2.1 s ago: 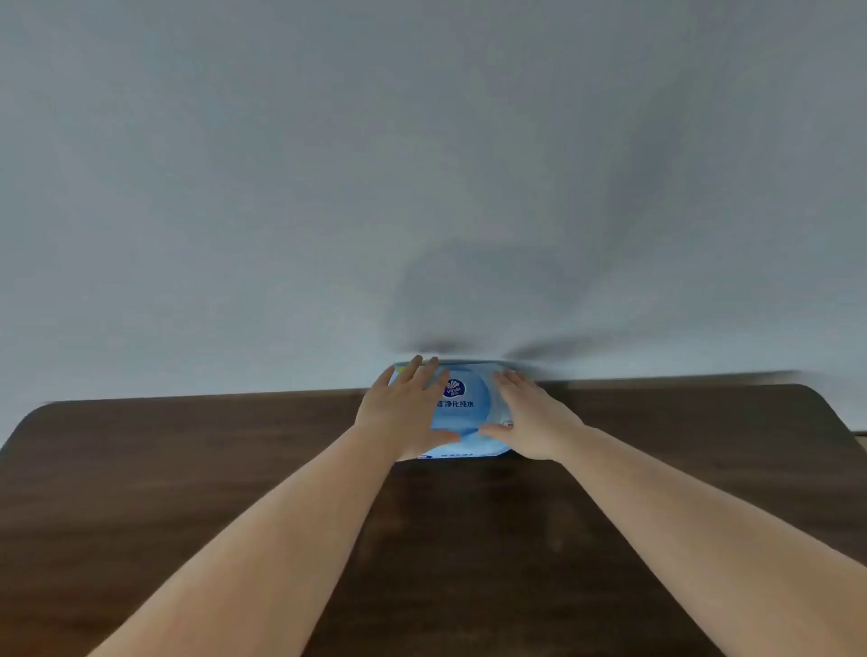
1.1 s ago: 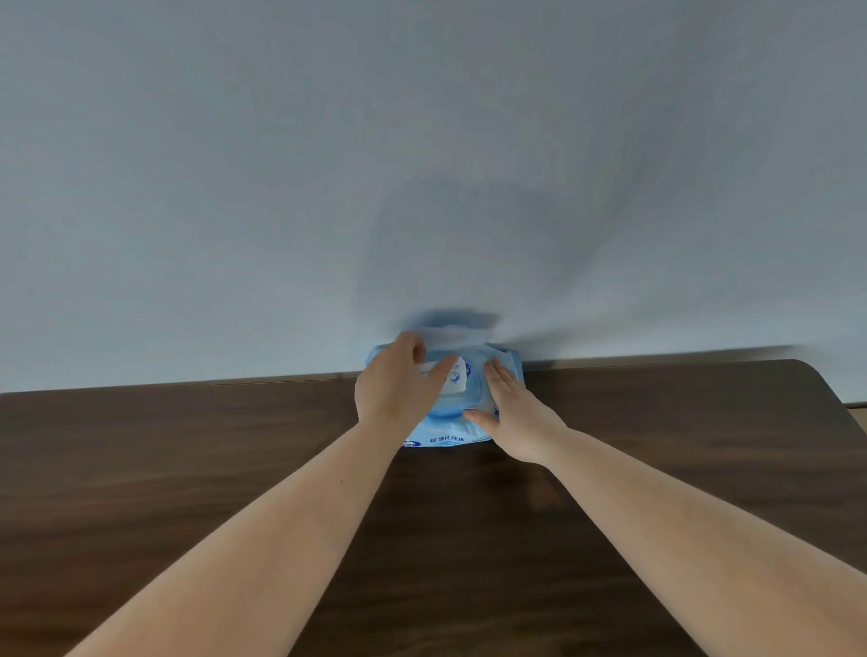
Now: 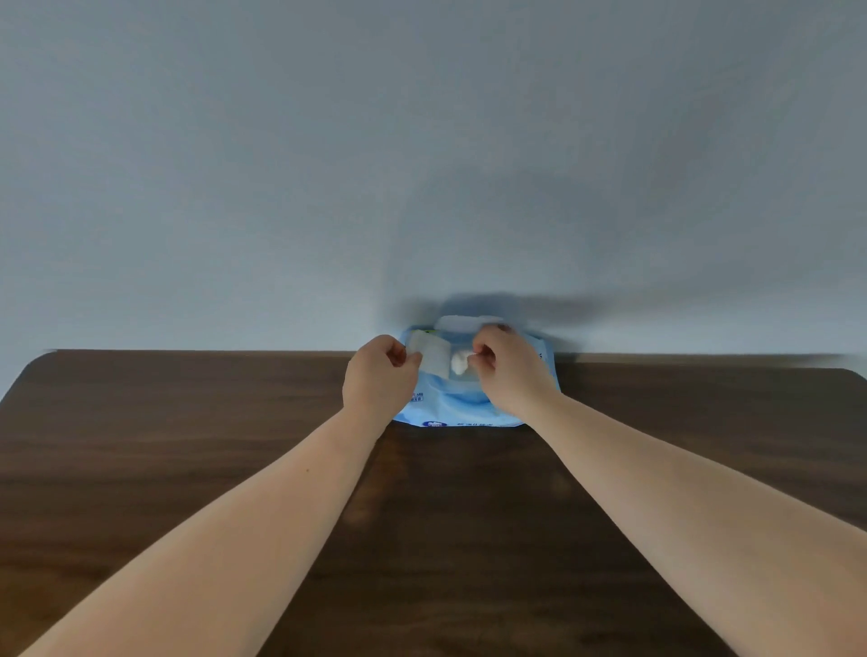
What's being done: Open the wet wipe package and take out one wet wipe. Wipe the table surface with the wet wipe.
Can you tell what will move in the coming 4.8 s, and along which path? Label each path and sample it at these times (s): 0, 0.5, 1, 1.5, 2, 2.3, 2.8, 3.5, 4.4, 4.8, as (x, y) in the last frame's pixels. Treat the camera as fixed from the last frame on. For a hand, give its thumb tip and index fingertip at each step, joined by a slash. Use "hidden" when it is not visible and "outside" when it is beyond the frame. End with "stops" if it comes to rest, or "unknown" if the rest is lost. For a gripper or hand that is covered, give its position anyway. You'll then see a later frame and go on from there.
blue wet wipe package: (467, 379) (486, 388) stops
white wet wipe: (461, 362) (497, 321) (490, 361) (486, 411) (429, 538) (357, 544) (270, 513) (0, 526) (435, 476) (688, 479)
left hand: (413, 350)/(403, 362) (466, 326)/(450, 347) (462, 377)/(466, 374) (457, 422)/(456, 411) (343, 447)/(385, 437) (306, 499)/(336, 497) (88, 604)/(21, 561) outside (358, 546)/(323, 486) (615, 531)/(580, 463)
right hand: (474, 351)/(478, 357) (519, 318)/(530, 330) (527, 348)/(521, 367) (532, 359)/(526, 387) (418, 536)/(421, 542) (384, 501)/(379, 454) (254, 546)/(265, 482) outside (414, 498)/(434, 442) (660, 495)/(680, 453)

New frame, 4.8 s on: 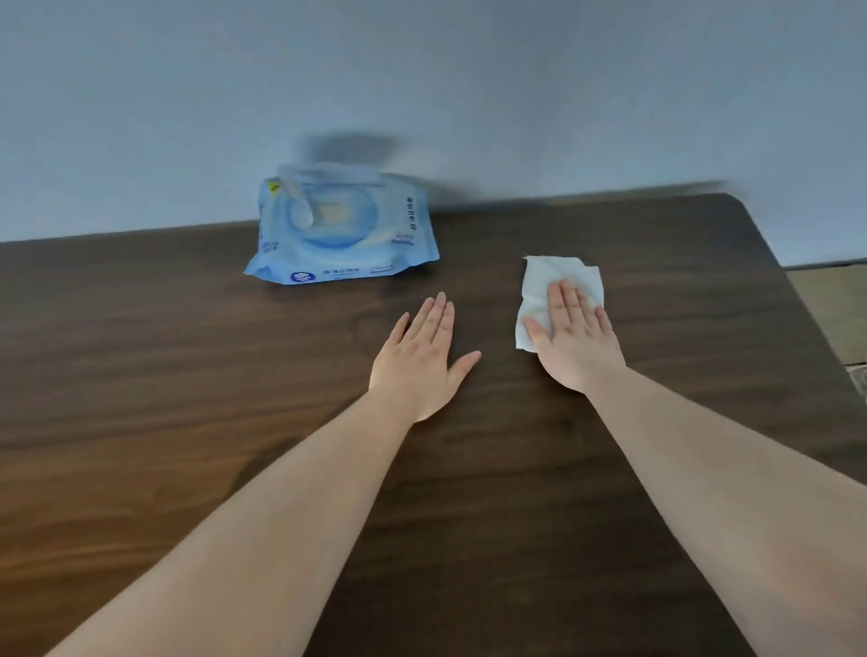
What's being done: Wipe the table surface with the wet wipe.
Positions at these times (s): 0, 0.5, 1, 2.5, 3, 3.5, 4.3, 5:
white wet wipe: (558, 299) (730, 306) (563, 303) outside (174, 339) (502, 297) (746, 329) (333, 383)
left hand: (478, 345)/(451, 294) (582, 345)/(545, 287) (462, 350)/(424, 293) (10, 485)/outside (84, 459)/(32, 415) (407, 380)/(373, 319) (539, 362)/(508, 302) (172, 487)/(107, 436)
right hand: (530, 316)/(555, 280) (698, 313)/(728, 291) (535, 319)/(558, 283) outside (147, 373)/(160, 320) (474, 318)/(498, 278) (707, 338)/(745, 317) (305, 418)/(319, 359)

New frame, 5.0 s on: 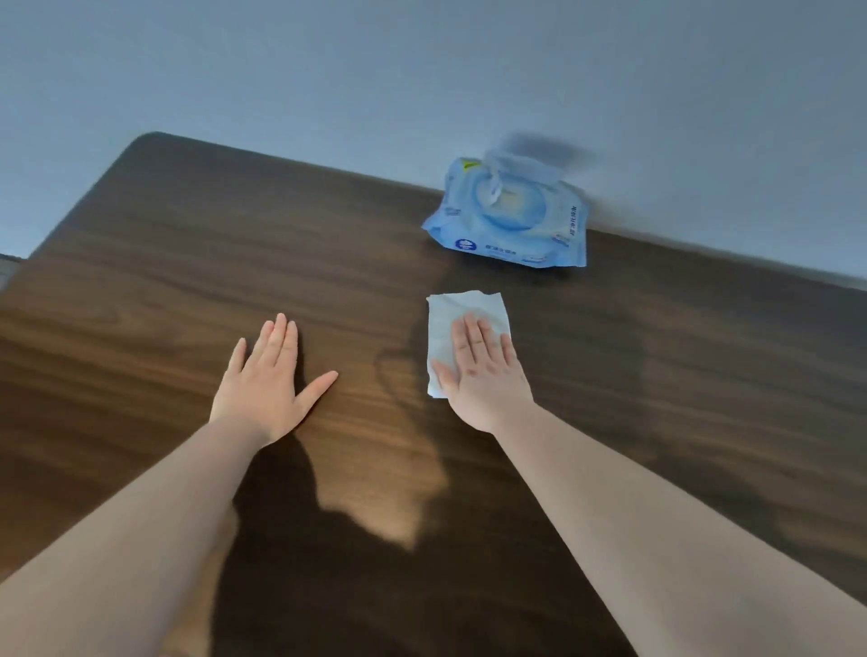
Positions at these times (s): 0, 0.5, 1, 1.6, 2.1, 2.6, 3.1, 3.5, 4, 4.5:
white wet wipe: (466, 339) (211, 320) (114, 316) (428, 365) (790, 462) (828, 482) (512, 381) (291, 337) (116, 313) (306, 342)
left hand: (331, 371)/(291, 317) (181, 409)/(110, 347) (158, 413)/(81, 354) (326, 437)/(282, 362) (625, 492)/(579, 401) (632, 486)/(584, 398) (390, 447)/(345, 378) (184, 449)/(130, 391) (169, 447)/(129, 386) (184, 445)/(130, 393)
right hand: (438, 358)/(458, 316) (184, 350)/(200, 304) (88, 352)/(102, 303) (398, 387)/(423, 342) (751, 467)/(785, 440) (785, 483)/(825, 462) (479, 399)/(508, 359) (258, 362)/(288, 317) (83, 344)/(107, 297) (277, 372)/(302, 324)

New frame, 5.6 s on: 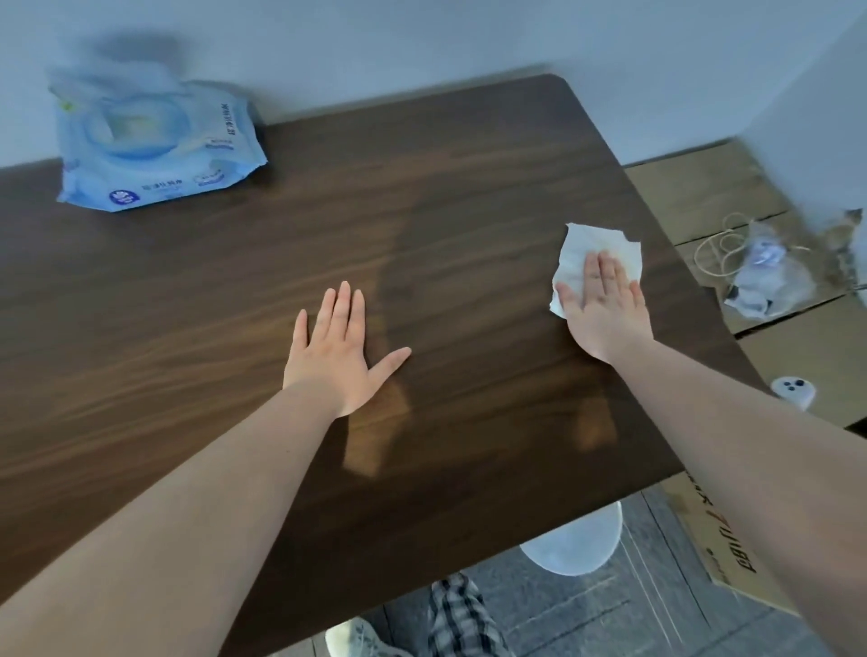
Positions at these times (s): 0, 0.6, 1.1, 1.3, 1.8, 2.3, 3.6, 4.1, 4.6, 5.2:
white wet wipe: (596, 270) (362, 365) outside outside outside (168, 424) (463, 341) (25, 487) outside outside
left hand: (406, 345)/(356, 287) (157, 477)/(101, 425) outside outside outside outside (359, 429)/(312, 366) outside outside outside
right hand: (565, 283)/(597, 254) (334, 399)/(356, 340) outside outside outside (138, 471)/(162, 399) (434, 370)/(455, 318) outside/(10, 465) outside outside

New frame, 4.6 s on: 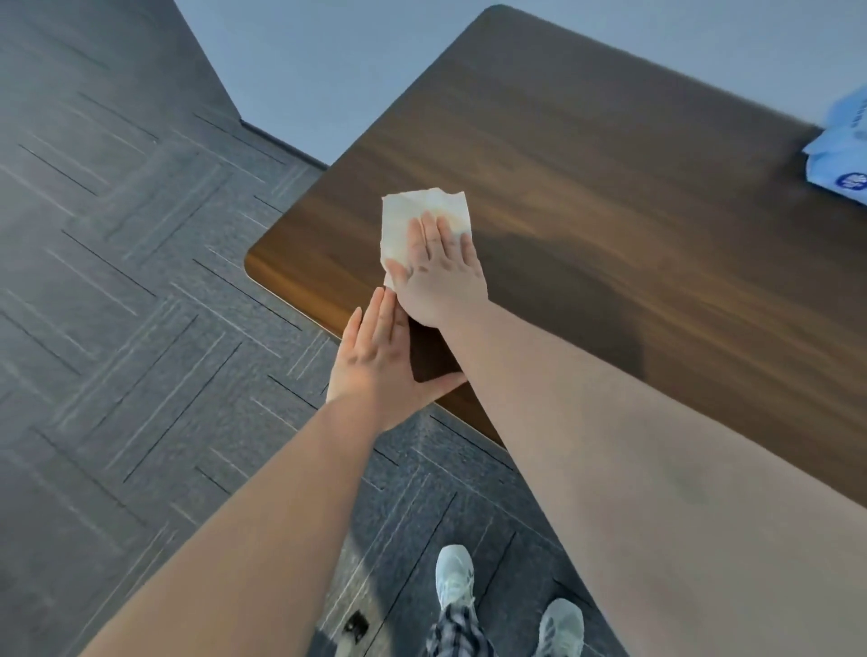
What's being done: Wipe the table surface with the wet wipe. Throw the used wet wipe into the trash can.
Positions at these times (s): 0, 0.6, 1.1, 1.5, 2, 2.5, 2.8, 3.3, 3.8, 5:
white wet wipe: (425, 236) (553, 321) outside outside outside (664, 404) (460, 326) (491, 337) outside outside
left hand: (468, 371)/(404, 279) (511, 402)/(454, 313) (854, 554)/(792, 423) outside outside (511, 378)/(462, 310) (409, 339)/(365, 288) (417, 337)/(380, 285) (784, 441)/(764, 361) outside
right hand: (395, 256)/(416, 217) (520, 345)/(546, 295) outside outside outside (622, 424)/(656, 372) (427, 351)/(453, 299) (456, 364)/(485, 307) (863, 580)/outside outside

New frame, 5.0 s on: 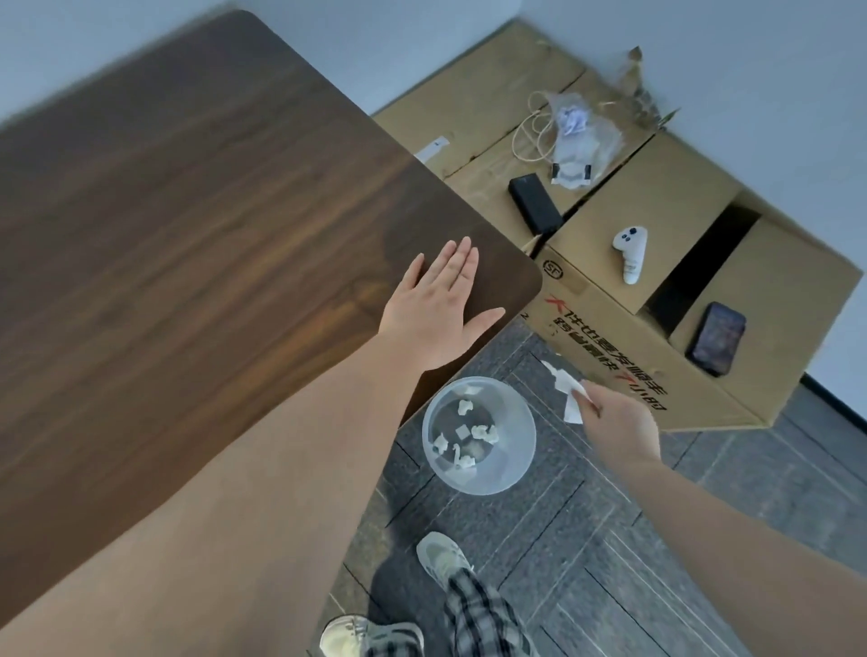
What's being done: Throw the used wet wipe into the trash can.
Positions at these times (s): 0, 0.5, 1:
white wet wipe: (568, 393) (506, 402) (495, 410)
right hand: (583, 392)/(580, 392) (516, 408)/(518, 431) (496, 418)/(508, 413)

